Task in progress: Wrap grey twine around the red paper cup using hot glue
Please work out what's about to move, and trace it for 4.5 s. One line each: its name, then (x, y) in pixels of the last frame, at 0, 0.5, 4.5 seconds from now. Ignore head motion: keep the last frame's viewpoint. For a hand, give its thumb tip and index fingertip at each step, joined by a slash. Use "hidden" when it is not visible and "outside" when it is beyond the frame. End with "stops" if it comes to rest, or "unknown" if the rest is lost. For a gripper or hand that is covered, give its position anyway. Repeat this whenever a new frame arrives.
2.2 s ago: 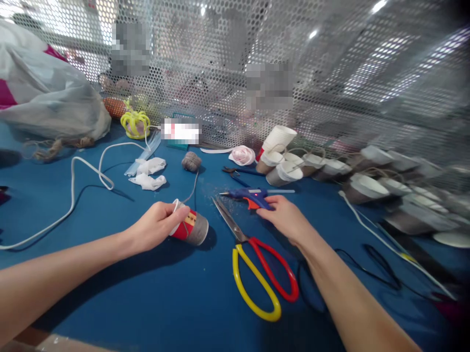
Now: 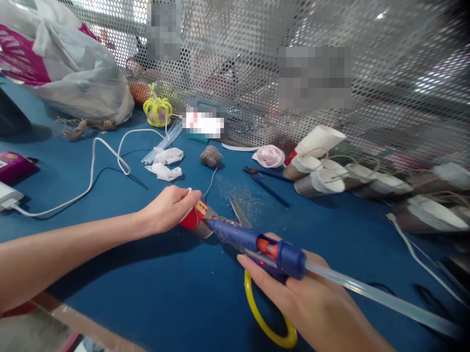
blue hot glue gun: (261, 249) (262, 246) (271, 236)
left hand: (202, 191)/(196, 215) (202, 192)/(195, 215) (200, 202)/(188, 224)
right hand: (250, 247)/(237, 256) (249, 251)/(237, 258) (256, 250)/(248, 248)

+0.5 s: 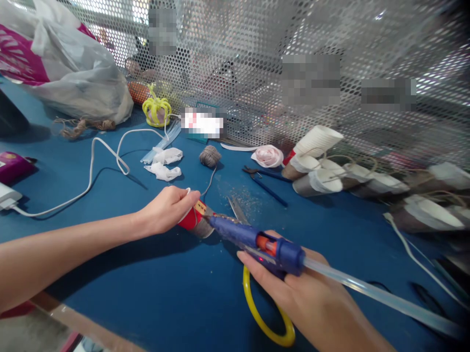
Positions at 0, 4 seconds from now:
blue hot glue gun: (261, 245) (270, 236)
left hand: (201, 193)/(195, 215) (200, 202)/(188, 224)
right hand: (248, 251)/(236, 257) (255, 250)/(247, 248)

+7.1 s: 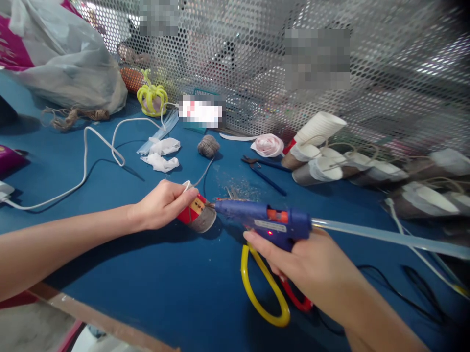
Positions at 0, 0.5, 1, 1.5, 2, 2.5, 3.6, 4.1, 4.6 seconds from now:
red paper cup partly wrapped in twine: (197, 210) (197, 211) (199, 211) (207, 220) (208, 224) (201, 216) (207, 230) stops
blue hot glue gun: hidden (262, 210) (263, 197) (271, 193) (280, 201) stops
left hand: (198, 191)/(185, 213) (199, 192)/(183, 214) (198, 196)/(185, 215) (197, 213)/(195, 226) (199, 225)/(189, 235) (206, 194)/(200, 214) (201, 219)/(179, 237) (199, 225)/(176, 242) (196, 222)/(172, 239)

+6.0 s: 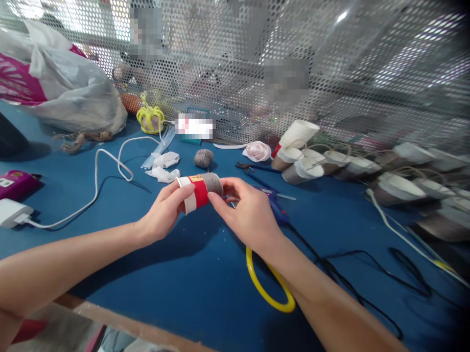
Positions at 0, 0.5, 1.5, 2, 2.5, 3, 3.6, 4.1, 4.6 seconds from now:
red paper cup partly wrapped in twine: (199, 192) (199, 192) (208, 196) (203, 209) (205, 218) (203, 220) (197, 201) (201, 209) (203, 213)
blue hot glue gun: (273, 201) (273, 201) (273, 201) (273, 201) (273, 201) (273, 201) (273, 201) (265, 196) (283, 190)
left hand: (196, 182)/(207, 179) (195, 186)/(205, 181) (201, 204)/(214, 194) (211, 199)/(209, 205) (213, 205)/(206, 217) (210, 206)/(201, 219) (197, 183)/(197, 196) (201, 190)/(200, 208) (204, 196)/(199, 215)
right hand: (211, 194)/(213, 185) (211, 195)/(215, 189) (226, 183)/(228, 192) (217, 223)/(225, 233) (226, 200)/(215, 207) (213, 176)/(206, 190) (210, 262)/(213, 278) (267, 205)/(277, 210) (267, 202)/(269, 206)

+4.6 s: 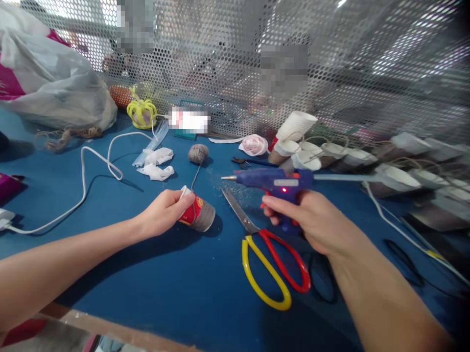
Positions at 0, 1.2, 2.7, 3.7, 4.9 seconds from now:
blue hot glue gun: (279, 187) (253, 224) (253, 228) (247, 236) (253, 229)
right hand: (262, 199)/(264, 203) (238, 233)/(240, 237) (246, 236)/(238, 236) (244, 235)/(238, 243) (250, 238)/(240, 238)

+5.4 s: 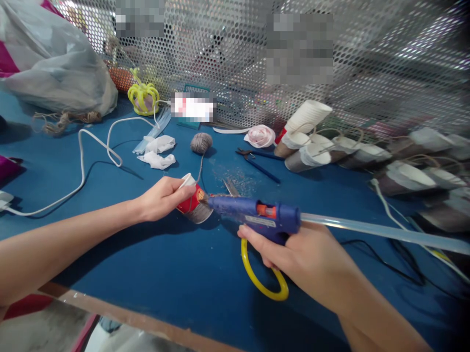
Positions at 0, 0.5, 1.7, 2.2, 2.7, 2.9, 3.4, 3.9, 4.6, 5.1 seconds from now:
blue hot glue gun: (261, 216) (262, 212) (259, 213) (259, 205) (261, 208) (260, 206) (262, 211) (257, 219) (249, 230) (255, 222)
right hand: (245, 224)/(256, 248) (250, 221)/(247, 228) (247, 225)/(254, 238) (246, 216)/(268, 248) (246, 219)/(275, 255) (246, 219)/(273, 255) (246, 222)/(276, 259) unknown

